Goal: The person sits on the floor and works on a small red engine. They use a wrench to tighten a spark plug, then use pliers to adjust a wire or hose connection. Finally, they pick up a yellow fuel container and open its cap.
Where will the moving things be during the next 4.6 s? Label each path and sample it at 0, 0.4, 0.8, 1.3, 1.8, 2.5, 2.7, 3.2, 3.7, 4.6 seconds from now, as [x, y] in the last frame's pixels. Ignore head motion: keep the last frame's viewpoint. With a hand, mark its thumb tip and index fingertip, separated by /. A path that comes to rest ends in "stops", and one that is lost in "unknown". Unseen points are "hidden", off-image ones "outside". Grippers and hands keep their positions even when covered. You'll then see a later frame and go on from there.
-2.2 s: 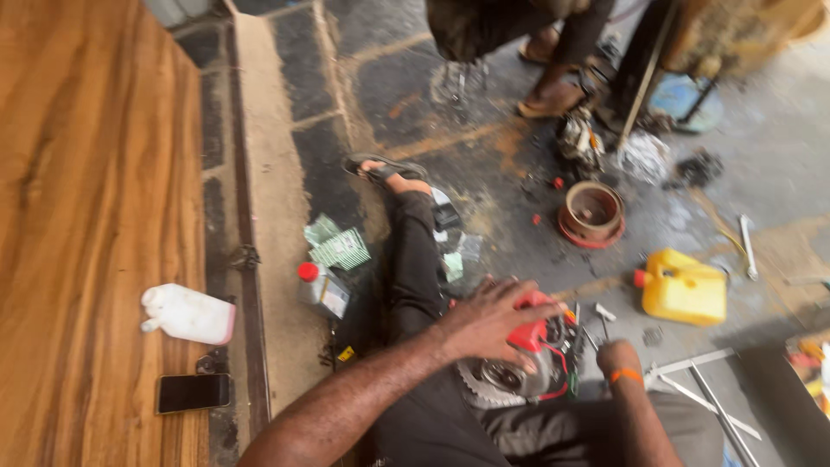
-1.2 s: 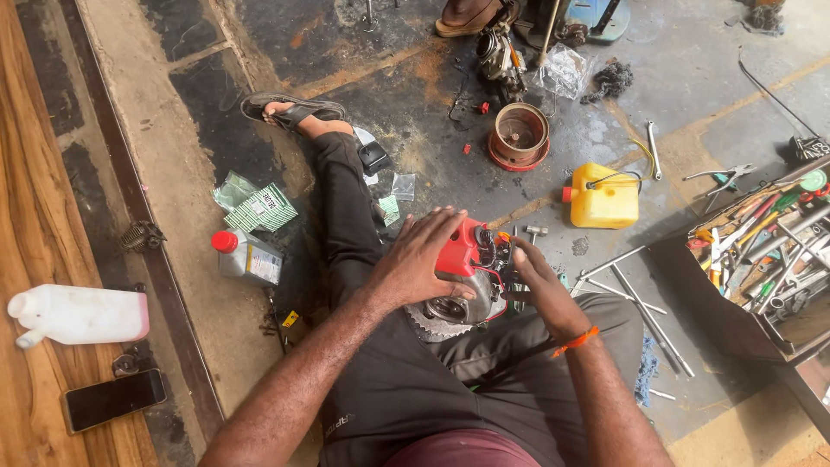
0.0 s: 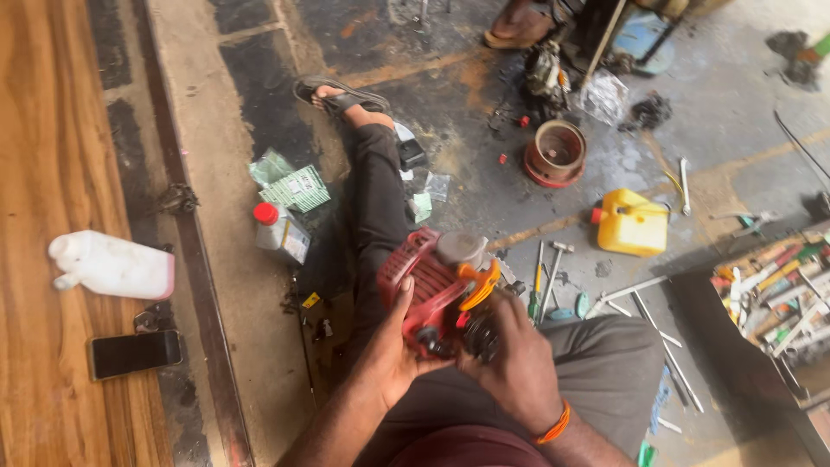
small red engine: [438, 293] [376, 294] [332, 283] [331, 275] [440, 169] [458, 202] [460, 207] [448, 210] [447, 215] [453, 211]
metal sprocket stand: [503, 279] [468, 302] [484, 262] [562, 180] [560, 168] stops
left hand: [401, 286]/[441, 299] [355, 313]/[350, 293] [301, 310]/[301, 279] [312, 293]/[310, 271] [456, 154]/[392, 118] [473, 216]/[441, 165] [475, 220]/[442, 169] [467, 211]/[432, 174] [466, 212]/[426, 178] [473, 212]/[433, 178]
right hand: [460, 353]/[489, 293] [466, 355]/[477, 304] [471, 311]/[482, 275] [497, 223]/[515, 207] [486, 238]/[492, 197] [475, 221]/[464, 238] [482, 213]/[468, 228] [561, 262]/[533, 276] [461, 217]/[426, 228] [492, 233]/[473, 258]

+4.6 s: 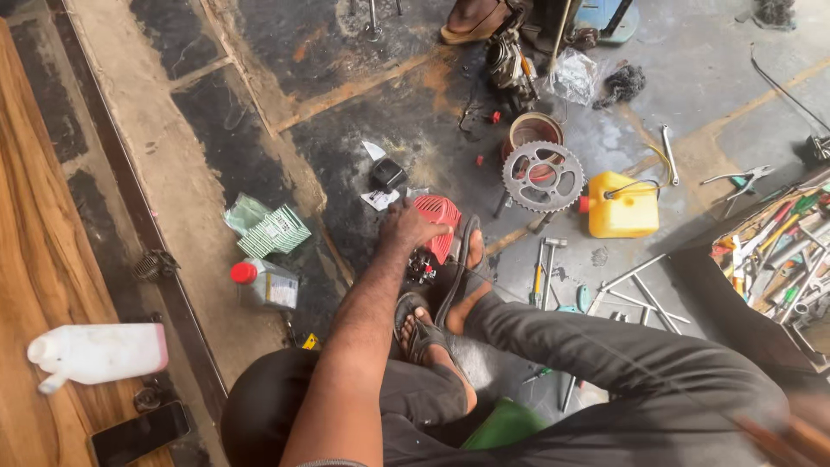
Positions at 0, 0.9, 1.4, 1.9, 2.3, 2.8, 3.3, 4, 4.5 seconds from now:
small red engine: [429, 233] [421, 237] [435, 233] [355, 236] [366, 219] [354, 211] [370, 207] stops
yellow plastic fuel tank: [621, 206] [621, 206] [621, 206] [621, 206] [621, 206] [604, 208] [642, 237] [436, 219] [433, 212]
red fuel tank cap: [584, 205] [584, 205] [584, 205] [584, 205] [584, 205] [570, 211] [638, 224] [407, 200] [395, 203]
black and yellow fuel hoses: [634, 184] [634, 184] [634, 184] [634, 184] [634, 184] [616, 188] [665, 235] [471, 222] [465, 206]
left hand: [449, 231]/[404, 197] [445, 229]/[395, 200] [454, 225]/[403, 197] [388, 233]/[341, 205] [397, 222]/[348, 192] [397, 194]/[355, 168] [462, 182]/[437, 167] [439, 178]/[437, 193] [420, 178]/[427, 181]
right hand: [472, 259]/[456, 288] [518, 301]/[523, 300] [496, 303]/[525, 283] [502, 375]/[533, 347] [576, 239]/[599, 240] [584, 229]/[646, 201] [646, 251]/[643, 242] [532, 315]/[539, 297] [555, 298]/[558, 298]

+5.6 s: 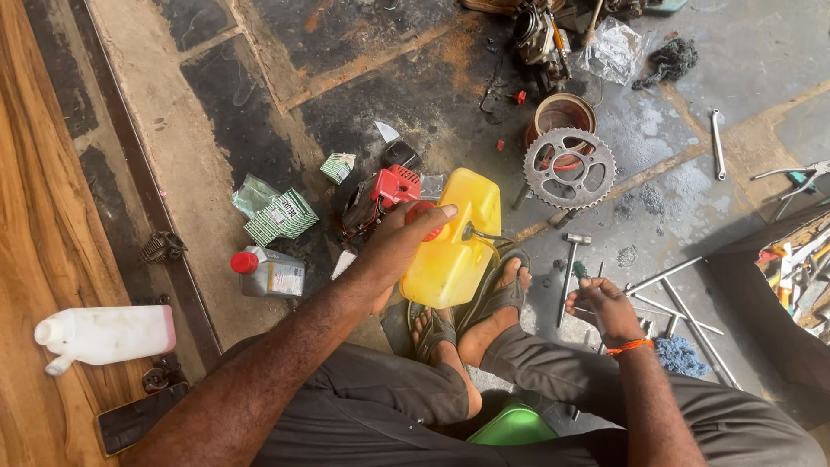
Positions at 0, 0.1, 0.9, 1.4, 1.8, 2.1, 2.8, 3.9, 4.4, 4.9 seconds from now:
yellow plastic fuel tank: [453, 239] [453, 241] [440, 252] [445, 251] [451, 248] [459, 253] [462, 242] [480, 245] [457, 239] [458, 245]
red fuel tank cap: [423, 221] [425, 222] [412, 232] [418, 231] [427, 227] [435, 233] [425, 233] [449, 240] [430, 226] [419, 219]
long green-handled screwdriver: [590, 296] [587, 293] [605, 285] [607, 296] [563, 283] [500, 282] [493, 273] [510, 248] [556, 297] [600, 286]
black and yellow fuel hoses: [489, 237] [489, 240] [477, 245] [486, 249] [481, 252] [493, 264] [498, 244] [530, 237] [548, 314] [557, 304]
left hand: [447, 210]/[452, 218] [450, 212]/[452, 221] [438, 221]/[440, 229] [445, 221]/[445, 230] [454, 224]/[450, 234] [466, 237]/[457, 230] [460, 222]/[451, 209] [486, 245]/[462, 222] [460, 229]/[446, 219] [444, 217]/[445, 230]
right hand: [589, 286]/[584, 288] [585, 291]/[586, 288] [604, 290]/[604, 279] [611, 297]/[600, 301] [572, 302]/[555, 295] [519, 306]/[513, 286] [500, 285]/[484, 297] [492, 252]/[501, 249] [537, 274]/[524, 280] [598, 266]/[577, 273]

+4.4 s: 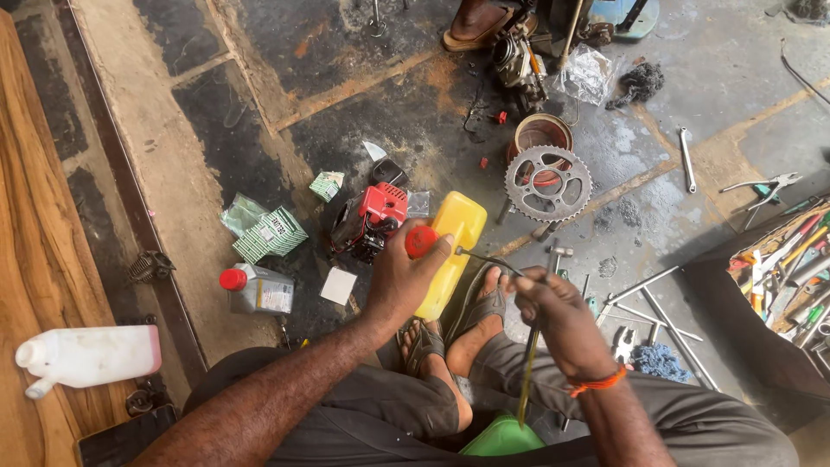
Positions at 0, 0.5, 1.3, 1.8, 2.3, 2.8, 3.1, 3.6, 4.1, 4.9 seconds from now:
yellow plastic fuel tank: [446, 253] [447, 258] [437, 250] [463, 263] [483, 246] [498, 284] [506, 302] [544, 296] [566, 302] [608, 293]
red fuel tank cap: [420, 241] [409, 235] [398, 227] [428, 255] hidden hidden hidden [467, 279] [477, 287] [381, 209]
long green-handled screwdriver: [542, 305] [583, 293] [648, 289] [772, 313] hidden hidden hidden hidden hidden hidden
black and yellow fuel hoses: [529, 311] [536, 302] [591, 307] [786, 135] [748, 89] stops
left hand: [448, 241]/[434, 233] [432, 231]/[435, 243] [423, 220]/[426, 236] [454, 271]/[460, 233] [417, 219]/[442, 235] [427, 246]/[432, 258] [445, 267]/[454, 272] [469, 263]/[461, 291] [472, 279]/[470, 260] [400, 207]/[436, 236]
right hand: [523, 283]/[511, 290] [580, 274]/[561, 281] [648, 264]/[632, 276] [662, 291]/[663, 303] [583, 280]/[564, 273] [520, 308]/[531, 257] [510, 349]/[544, 274] [582, 323]/[579, 289] [608, 320]/[593, 287] [661, 306]/[616, 285]

